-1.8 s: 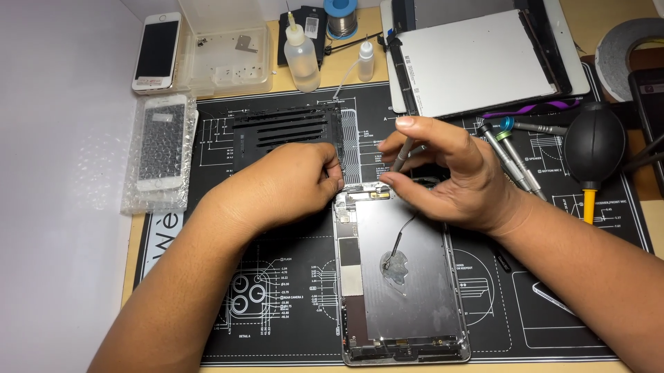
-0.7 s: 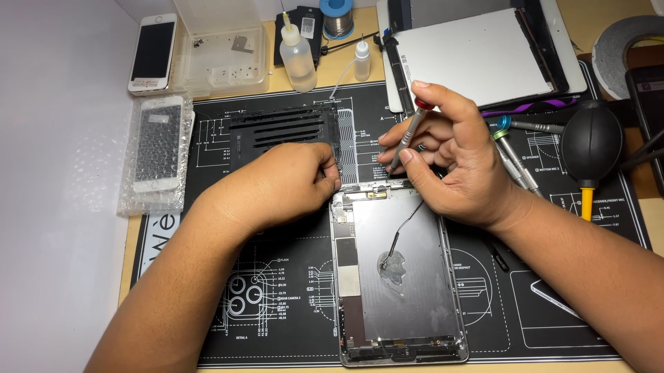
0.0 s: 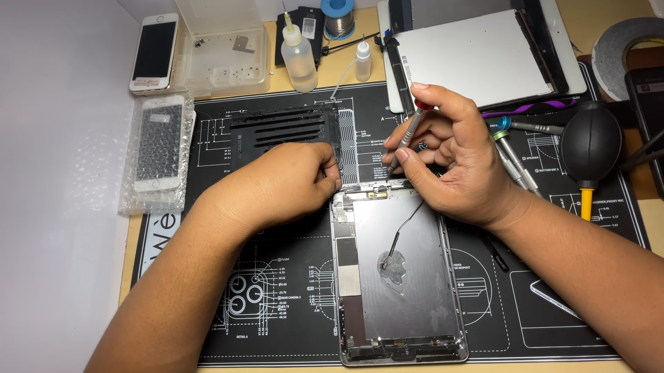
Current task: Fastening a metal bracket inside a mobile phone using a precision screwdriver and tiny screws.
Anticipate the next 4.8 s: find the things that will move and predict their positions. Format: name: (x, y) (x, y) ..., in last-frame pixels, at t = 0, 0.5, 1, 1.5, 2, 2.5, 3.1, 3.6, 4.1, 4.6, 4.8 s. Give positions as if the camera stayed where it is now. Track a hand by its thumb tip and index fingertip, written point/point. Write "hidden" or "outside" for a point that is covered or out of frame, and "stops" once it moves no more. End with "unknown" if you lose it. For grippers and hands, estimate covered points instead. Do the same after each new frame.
silver precision screwdriver with red cap: (408, 138) (422, 121) (428, 117) (430, 116) (444, 108) (465, 148) (460, 146) (453, 154) (447, 149) stops
right hand: (401, 159)/(416, 92) (416, 136)/(436, 65) (424, 125)/(441, 64) (426, 125)/(445, 62) (433, 130)/(475, 55) (455, 165)/(498, 114) (449, 164)/(482, 116) (428, 167)/(469, 132) (444, 156)/(458, 123) (429, 159)/(457, 138) (445, 155)/(459, 135)

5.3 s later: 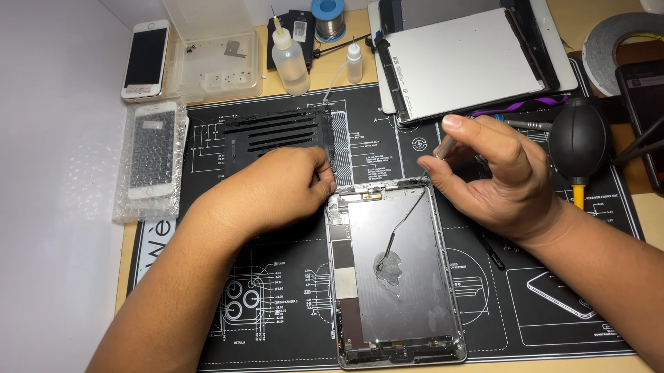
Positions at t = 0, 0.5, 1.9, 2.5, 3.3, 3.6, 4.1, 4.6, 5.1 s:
silver precision screwdriver with red cap: (441, 149) (453, 146) (460, 125) (459, 125) (457, 126) (456, 127) (457, 127) (468, 121) (439, 190)
right hand: (425, 155)/(456, 132) (447, 158)/(475, 109) (453, 134)/(484, 70) (455, 133)/(480, 66) (452, 134)/(476, 71) (453, 135)/(474, 70) (454, 135)/(477, 71) (463, 128)/(492, 65) (424, 195)/(415, 172)

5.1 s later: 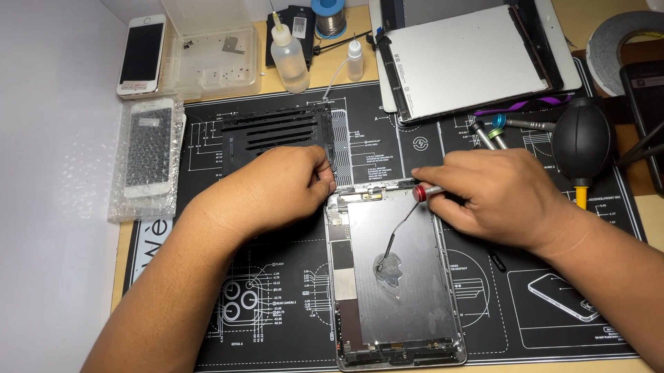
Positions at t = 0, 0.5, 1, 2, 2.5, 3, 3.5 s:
silver precision screwdriver with red cap: (440, 190) (433, 193) (431, 189) (448, 149) (469, 141) (507, 108) (486, 111)
right hand: (425, 195)/(416, 172) (427, 195)/(424, 183) (432, 193)/(429, 184) (450, 155)/(446, 150) (459, 144)/(455, 143) (491, 103)/(590, 38) (475, 108)/(522, 62)

